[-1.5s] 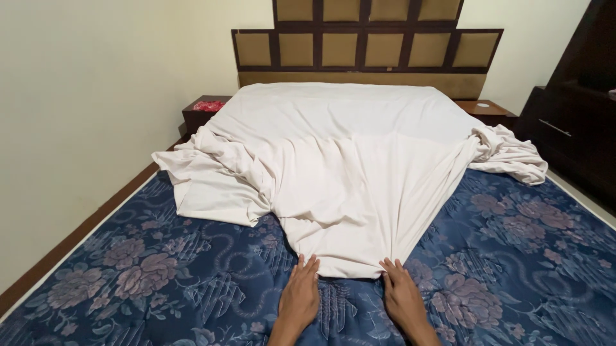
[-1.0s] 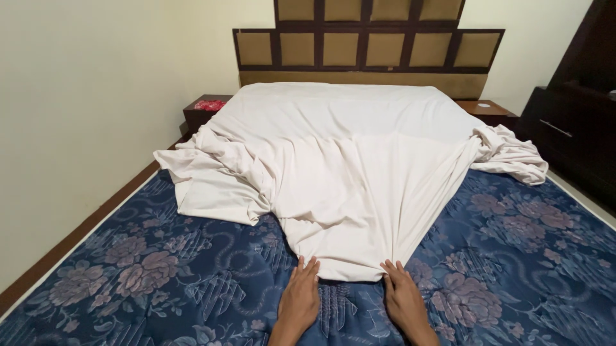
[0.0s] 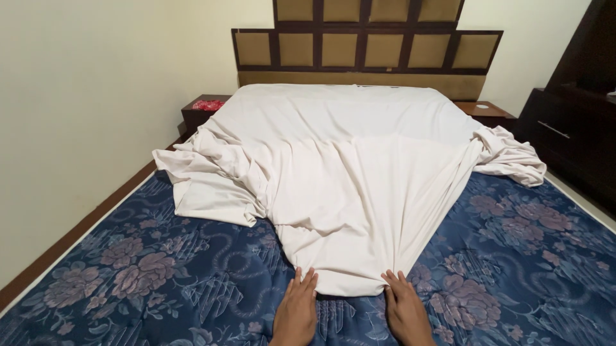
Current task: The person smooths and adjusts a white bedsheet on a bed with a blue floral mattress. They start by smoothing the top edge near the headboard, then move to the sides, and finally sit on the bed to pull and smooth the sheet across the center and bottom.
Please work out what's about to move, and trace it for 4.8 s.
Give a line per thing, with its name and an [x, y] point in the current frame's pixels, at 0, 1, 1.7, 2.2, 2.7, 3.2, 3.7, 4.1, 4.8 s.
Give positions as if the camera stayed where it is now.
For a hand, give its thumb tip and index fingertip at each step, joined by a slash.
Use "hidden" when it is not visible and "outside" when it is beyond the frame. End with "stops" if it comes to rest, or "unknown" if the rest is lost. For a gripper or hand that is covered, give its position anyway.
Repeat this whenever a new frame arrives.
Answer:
white bedsheet: [339, 167] [343, 168] [343, 168] [343, 169] [341, 171] [342, 174] [352, 152] [363, 167] [386, 110]
left hand: [313, 294]/[315, 276] [315, 299]/[317, 281] [315, 307]/[318, 288] [314, 310]/[315, 287] [318, 316]/[317, 288] [320, 321]/[324, 295] [332, 289]/[332, 280] [345, 321]/[347, 307] [350, 238]/[360, 210]
right hand: [387, 287]/[383, 275] [392, 295]/[389, 280] [395, 301]/[391, 285] [393, 304]/[389, 284] [387, 305]/[387, 283] [392, 311]/[388, 291] [399, 310]/[393, 291] unknown

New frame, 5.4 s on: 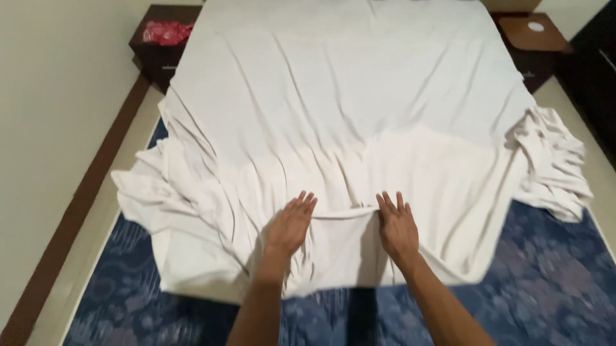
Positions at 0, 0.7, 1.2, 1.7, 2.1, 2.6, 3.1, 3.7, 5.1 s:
white bedsheet: [346, 149] [340, 134] [352, 135] [337, 125] [321, 129] [302, 133] [291, 125] [293, 131] [299, 113]
left hand: [304, 217]/[313, 197] [329, 210]/[330, 190] [359, 274]/[348, 243] [325, 248]/[321, 221] [323, 232]/[315, 202] [287, 206]/[284, 187] [271, 79]/[265, 61] [282, 109]/[277, 90] [298, 100]/[293, 87]
right hand: [381, 209]/[379, 191] [384, 199]/[384, 183] [388, 257]/[393, 231] [380, 243]/[377, 222] [364, 230]/[369, 206] [354, 197]/[354, 180] [348, 63]/[354, 51] [322, 105]/[323, 91] [338, 96]/[342, 84]

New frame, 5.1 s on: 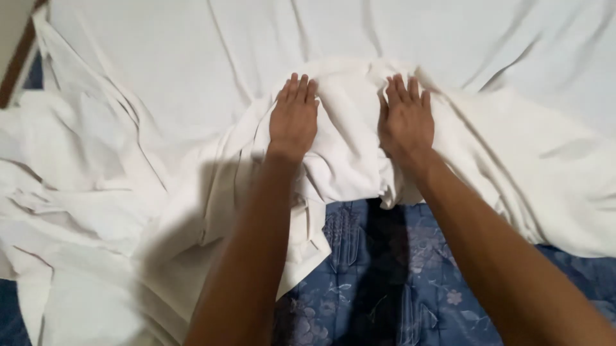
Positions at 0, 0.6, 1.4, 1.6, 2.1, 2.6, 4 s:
white bedsheet: [318, 120] [296, 141] [255, 195] [251, 201] [248, 199] [255, 196] [238, 207]
left hand: [318, 99]/[310, 77] [301, 172]/[293, 148] [303, 280]/[298, 249] [301, 286]/[297, 256] [307, 300]/[302, 267] [316, 315]/[312, 281] outside/[312, 318]
right hand: [382, 100]/[390, 77] [365, 169]/[373, 140] [314, 276]/[304, 252] [308, 286]/[299, 260] [315, 295]/[306, 273] [327, 310]/[317, 286] [322, 345]/[317, 322]

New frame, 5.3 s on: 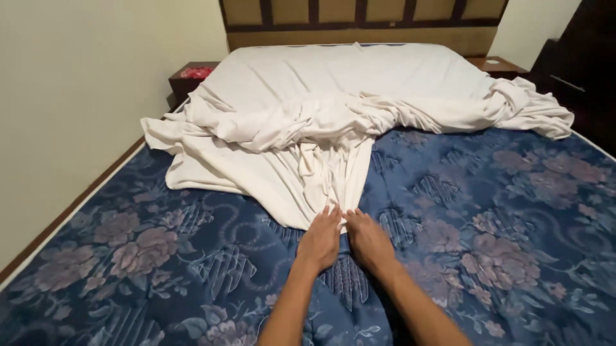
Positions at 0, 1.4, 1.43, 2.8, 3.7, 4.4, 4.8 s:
white bedsheet: [332, 117] [333, 122] [333, 120] [328, 116] [330, 130] [331, 135] [329, 137]
left hand: [339, 226]/[339, 211] [343, 276]/[341, 254] [343, 275]/[341, 252] [327, 216]/[324, 199] [326, 252]/[323, 229] [323, 270]/[320, 247] [322, 279]/[318, 256]
right hand: [351, 226]/[345, 214] [352, 274]/[347, 254] [351, 273]/[347, 251] [346, 213]/[350, 196] [347, 253]/[352, 229] [347, 268]/[352, 243] [346, 274]/[351, 252]

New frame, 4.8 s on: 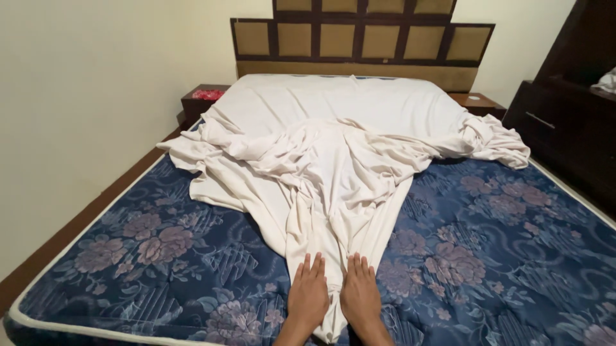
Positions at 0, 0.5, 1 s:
left hand: [325, 280]/[321, 259] [328, 284]/[324, 261] [362, 218]/[351, 204]
right hand: [347, 277]/[352, 257] [348, 279]/[355, 261] [369, 212]/[381, 197]

